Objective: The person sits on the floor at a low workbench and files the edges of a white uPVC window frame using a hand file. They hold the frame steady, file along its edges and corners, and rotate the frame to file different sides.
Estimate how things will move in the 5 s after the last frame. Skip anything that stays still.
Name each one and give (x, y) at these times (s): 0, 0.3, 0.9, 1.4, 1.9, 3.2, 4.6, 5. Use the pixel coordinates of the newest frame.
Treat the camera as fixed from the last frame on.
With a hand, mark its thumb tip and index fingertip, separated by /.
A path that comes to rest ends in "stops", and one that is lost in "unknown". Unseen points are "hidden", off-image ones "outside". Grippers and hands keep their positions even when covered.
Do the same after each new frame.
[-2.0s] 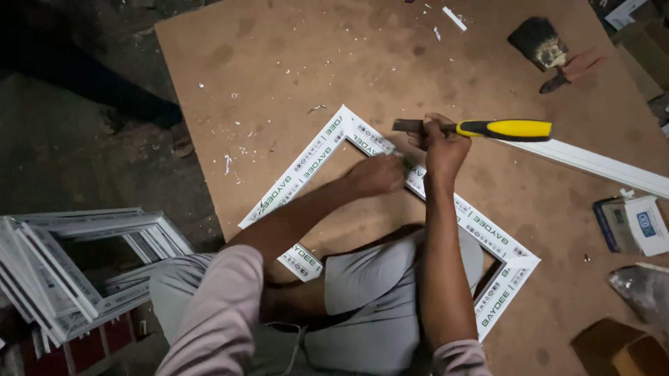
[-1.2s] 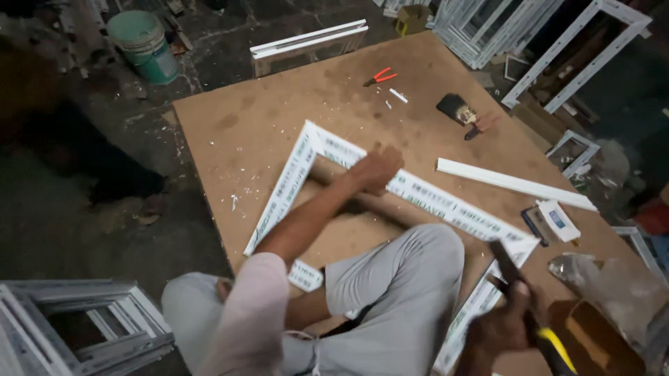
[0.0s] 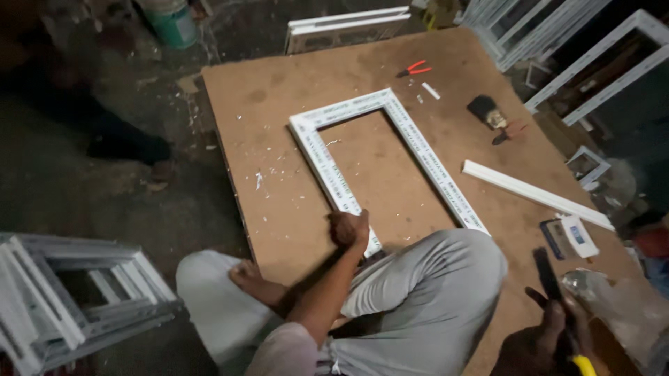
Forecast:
white uPVC window frame: (431, 162) (439, 179) (407, 188) (393, 187) (392, 182) (411, 199) (399, 183) (401, 196)
hand file with yellow and black handle: (565, 326) (568, 329) (486, 210) (402, 127) (395, 125) (459, 160) (447, 146) (448, 154)
left hand: (366, 212)/(332, 214) (355, 242)/(361, 215) (331, 240)/(333, 225) (333, 191)/(321, 165) (332, 188)/(321, 167) (354, 161)/(351, 160) (356, 144)/(355, 141) (344, 158)/(346, 154)
right hand: (561, 307)/(566, 296) (552, 304)/(552, 296) (441, 199)/(442, 195) (376, 126)/(374, 129) (370, 127)/(368, 130) (426, 155)/(424, 154) (416, 144)/(415, 147) (420, 148)/(417, 148)

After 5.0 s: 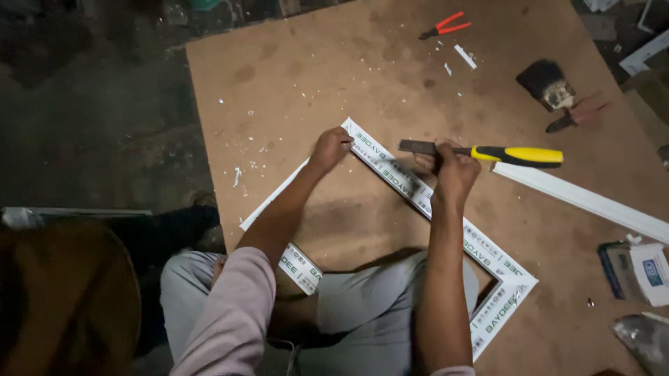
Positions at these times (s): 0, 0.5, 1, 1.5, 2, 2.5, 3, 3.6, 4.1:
left hand: (353, 144)/(355, 139) (359, 149)/(357, 142) (361, 152)/(359, 150) (356, 144)/(353, 143) (350, 129)/(349, 128) (357, 148)/(353, 148) (351, 134)/(350, 134) (352, 156)/(358, 145) (354, 163)/(353, 159)

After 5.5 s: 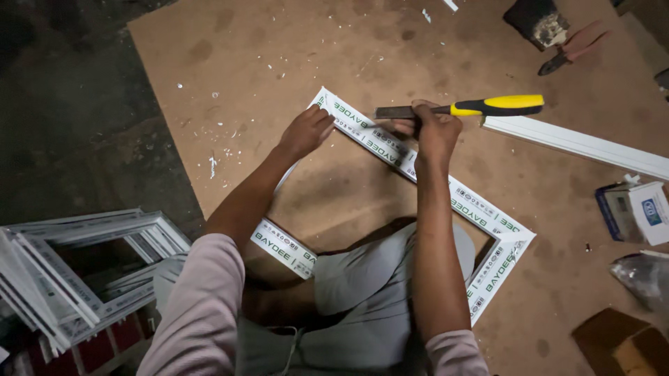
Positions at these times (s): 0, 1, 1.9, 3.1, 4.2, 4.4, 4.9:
left hand: (331, 129)/(332, 120) (330, 132)/(333, 127) (332, 130)/(332, 121) (294, 83)/(291, 83) (318, 93)/(322, 89) (320, 103)/(324, 88) (318, 110)/(322, 95)

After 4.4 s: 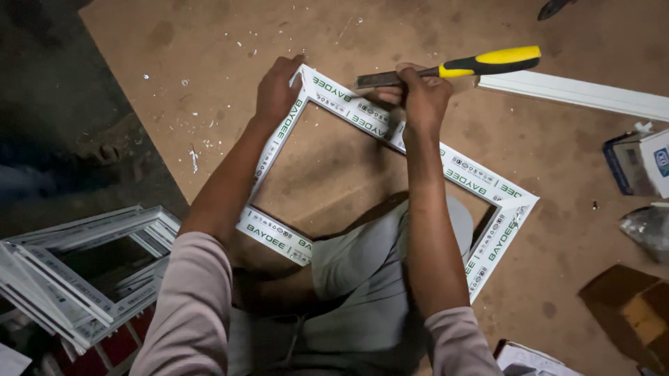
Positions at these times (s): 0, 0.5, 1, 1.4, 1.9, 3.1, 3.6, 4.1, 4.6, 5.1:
left hand: (299, 74)/(302, 57) (299, 82)/(301, 65) (297, 83)/(296, 65) (298, 87)/(303, 70) (310, 78)/(305, 71) (302, 59)/(299, 70) (303, 68)/(300, 64) (303, 80)/(302, 64) (298, 93)/(295, 89) (305, 95)/(299, 86)

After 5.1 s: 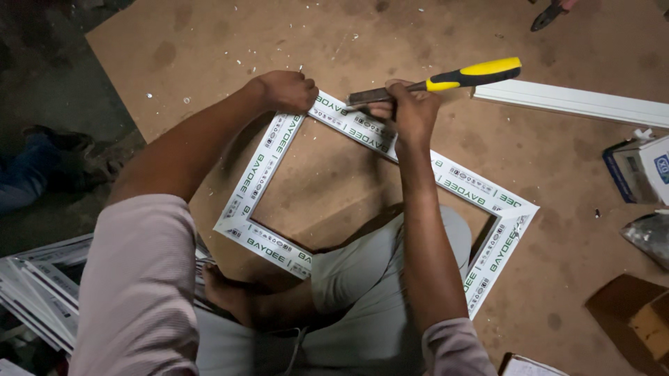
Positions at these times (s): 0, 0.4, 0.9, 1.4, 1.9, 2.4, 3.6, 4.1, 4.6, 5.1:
hand file with yellow and black handle: (435, 84) (435, 85) (435, 85) (435, 86) (436, 86) (325, 157) (338, 141) (337, 135) (340, 138) (342, 140)
left hand: (306, 106)/(299, 98) (304, 93)/(302, 89) (292, 79)/(290, 73) (297, 80)/(295, 79) (260, 45)/(253, 45) (306, 132)/(329, 148) (320, 130)/(315, 94) (321, 131)/(315, 93) (321, 132)/(316, 94) (319, 136)/(321, 95)
right hand: (391, 78)/(387, 77) (391, 80)/(389, 78) (392, 82)/(388, 83) (393, 85)/(388, 85) (393, 84)/(390, 81) (317, 128)/(312, 111) (342, 169)/(347, 142) (341, 164)/(343, 136) (343, 163)/(345, 137) (343, 167)/(348, 140)

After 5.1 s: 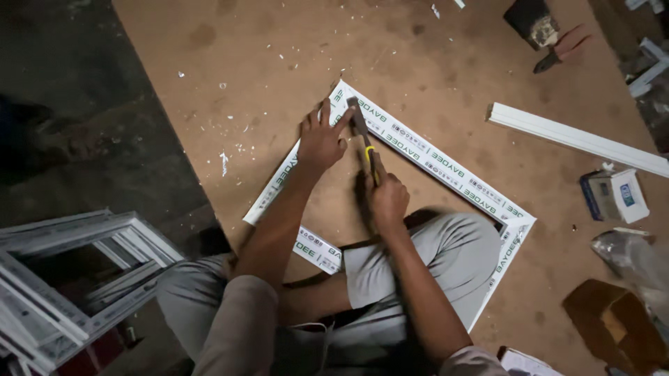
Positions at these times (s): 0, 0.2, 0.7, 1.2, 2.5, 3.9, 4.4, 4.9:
hand file with yellow and black handle: (369, 147) (368, 148) (365, 147) (364, 140) (363, 131) (351, 145) (347, 120) (353, 147)
left hand: (343, 141)/(353, 103) (342, 141)/(354, 104) (342, 141)/(351, 102) (342, 142)/(351, 100) (342, 138)/(339, 98) (344, 143)/(350, 101) (341, 131)/(346, 94) (342, 143)/(348, 101)
right hand: (367, 172)/(374, 148) (367, 171)/(374, 148) (365, 167)/(372, 144) (363, 161)/(371, 137) (361, 151)/(369, 128) (349, 159)/(359, 140) (343, 133)/(354, 115) (355, 163)/(362, 146)

